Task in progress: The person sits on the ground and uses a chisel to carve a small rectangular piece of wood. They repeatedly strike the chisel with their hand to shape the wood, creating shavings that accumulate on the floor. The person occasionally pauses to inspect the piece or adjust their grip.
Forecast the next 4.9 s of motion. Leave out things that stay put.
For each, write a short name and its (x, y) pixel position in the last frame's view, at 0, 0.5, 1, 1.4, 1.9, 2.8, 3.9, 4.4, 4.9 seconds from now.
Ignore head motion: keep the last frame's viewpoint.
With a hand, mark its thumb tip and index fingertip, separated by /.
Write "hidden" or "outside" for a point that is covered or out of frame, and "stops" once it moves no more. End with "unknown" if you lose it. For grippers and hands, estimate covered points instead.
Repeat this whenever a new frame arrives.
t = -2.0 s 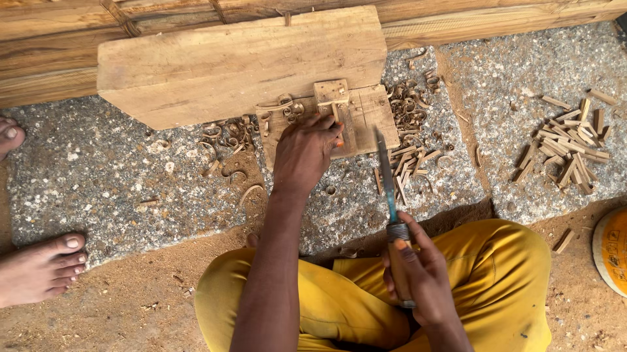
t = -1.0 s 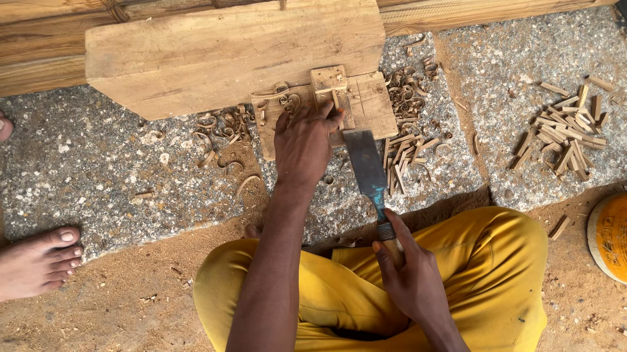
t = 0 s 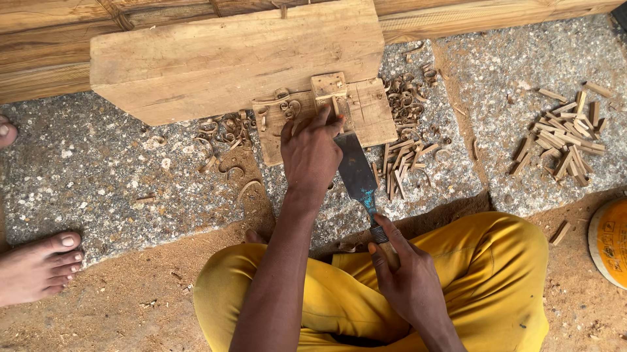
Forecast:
wide chisel with wooden handle: (372, 214) (372, 215) (373, 213) (370, 214) (358, 178) (383, 218) (369, 213) stops
left hand: (328, 143)/(342, 122) (328, 147)/(341, 127) (327, 139)/(340, 125) (411, 195)/(435, 182) (397, 156)/(418, 145) (327, 139)/(340, 118) (328, 147)/(334, 121) stops
right hand: (372, 250)/(376, 212) (371, 249)/(377, 214) (373, 246)/(377, 209) (368, 246)/(375, 214) (349, 199)/(356, 167) (381, 254)/(390, 220) (367, 248)/(375, 215) (365, 242)/(371, 207) (365, 246)/(371, 212)

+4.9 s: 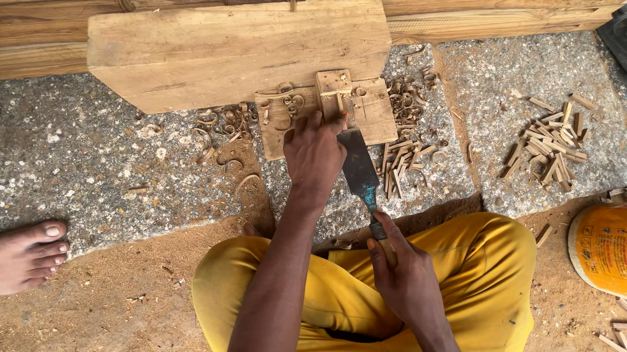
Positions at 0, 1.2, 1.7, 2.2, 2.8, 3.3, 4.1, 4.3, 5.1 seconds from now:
wide chisel with wooden handle: (372, 209) (372, 208) (373, 208) (372, 207) (365, 205) (351, 177) (355, 169) (361, 165) (415, 169)
left hand: (333, 144)/(340, 119) (336, 144)/(340, 118) (335, 144)/(340, 117) (333, 141)/(340, 118) (359, 175)/(360, 155) (345, 139)/(347, 121) (329, 145)/(307, 89) (333, 144)/(302, 89) (316, 140)/(317, 88)
right hand: (371, 245)/(378, 211) (371, 246)/(378, 210) (371, 245)/(378, 209) (370, 245)/(378, 211) (363, 237)/(373, 202) (348, 202)/(357, 168) (352, 200)/(358, 167) (363, 198)/(365, 168) (405, 202)/(421, 175)

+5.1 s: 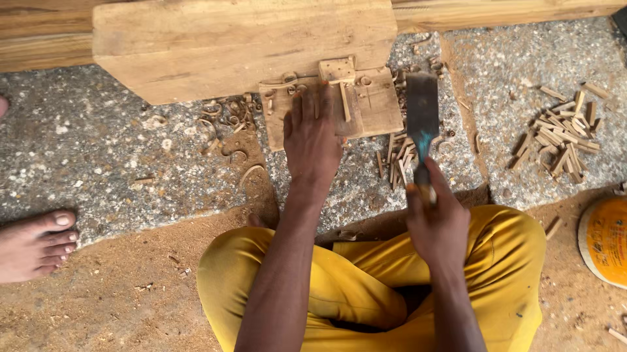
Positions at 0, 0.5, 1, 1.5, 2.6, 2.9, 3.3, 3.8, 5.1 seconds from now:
wide chisel with wooden handle: (422, 156) (392, 199) (388, 199) (389, 198) (382, 201) (380, 197) (372, 193) (363, 176) (397, 163)
left hand: (322, 129)/(323, 75) (328, 122)/(348, 111) (328, 124)/(347, 113) (330, 120)/(342, 108) (329, 134)/(344, 108) (329, 128)/(343, 106) (360, 159)/(357, 146) (356, 145)/(356, 123) (347, 131)/(347, 99)
right hand: (412, 189)/(429, 162) (387, 231)/(398, 204) (384, 236)/(395, 201) (384, 235)/(396, 198) (381, 234)/(388, 203) (380, 231)/(387, 198) (372, 225)/(380, 192) (362, 205)/(369, 171) (393, 197)/(401, 169)

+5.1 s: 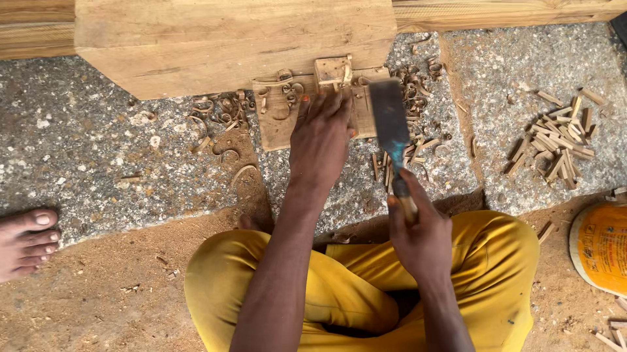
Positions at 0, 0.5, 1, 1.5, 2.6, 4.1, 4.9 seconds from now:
wide chisel with wooden handle: (398, 164) (411, 165) (390, 195) (391, 203) (375, 195) (404, 195) (398, 199)
left hand: (347, 128)/(348, 95) (332, 127)/(348, 112) (330, 120)/(340, 108) (328, 129)/(345, 108) (332, 133)/(352, 107) (349, 128)/(362, 106) (330, 121)/(361, 95)
right hand: (392, 200)/(402, 170) (405, 197)/(416, 170) (387, 228)/(396, 201) (386, 238)/(396, 205) (375, 232)/(382, 199) (400, 228)/(411, 204) (396, 233)/(402, 207)

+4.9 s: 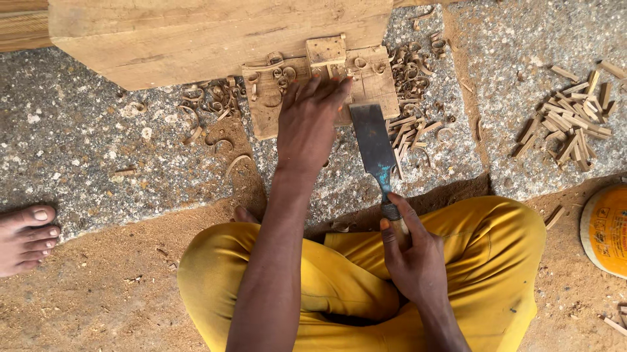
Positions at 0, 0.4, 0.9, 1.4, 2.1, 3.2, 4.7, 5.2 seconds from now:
wide chisel with wooden handle: (386, 190) (376, 195) (359, 164) (348, 147) (381, 193) (368, 218) (359, 150) (351, 127)
small rectangular wooden stick: (331, 76) (333, 78) (328, 75) hidden hidden (316, 95) hidden hidden
left hand: (316, 110)/(348, 82) (313, 114)/(342, 74) (322, 119)/(343, 80) (330, 118)/(342, 88) (337, 87)/(342, 66) (310, 88)/(301, 75) (324, 124)/(289, 83) (324, 125)/(289, 85)
right hand: (383, 224)/(391, 198) (375, 232)/(381, 201) (357, 199)/(361, 166) (344, 180)/(348, 147) (377, 226)/(384, 200) (390, 238)/(373, 212) (375, 173)/(367, 147) (366, 152)/(355, 123)

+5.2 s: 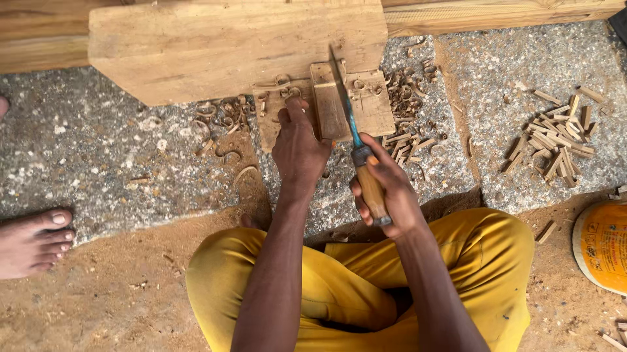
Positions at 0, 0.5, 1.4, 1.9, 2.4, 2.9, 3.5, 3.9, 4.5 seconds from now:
wide chisel with wooden handle: (357, 140) (392, 163) (368, 154) (380, 148) (443, 148) (531, 181) (568, 199) (570, 199) (460, 219)
small rectangular wooden stick: hidden hidden hidden hidden hidden (362, 111) (386, 146) (395, 172) (395, 172)
left hand: (331, 139)/(299, 103) (330, 137)/(300, 105) (333, 136)/(301, 103) (331, 139)/(302, 105) (334, 139)/(306, 104) (370, 122)/(368, 92) (383, 143)/(384, 122) (390, 150)/(387, 121) (459, 225)/(459, 232)
right hand: (371, 162)/(360, 136) (405, 184)/(397, 159) (382, 173)/(372, 150) (393, 172)/(385, 148) (445, 172)/(449, 145) (515, 214)/(528, 185) (550, 227)/(565, 202) (554, 226)/(571, 199) (455, 252)/(476, 219)

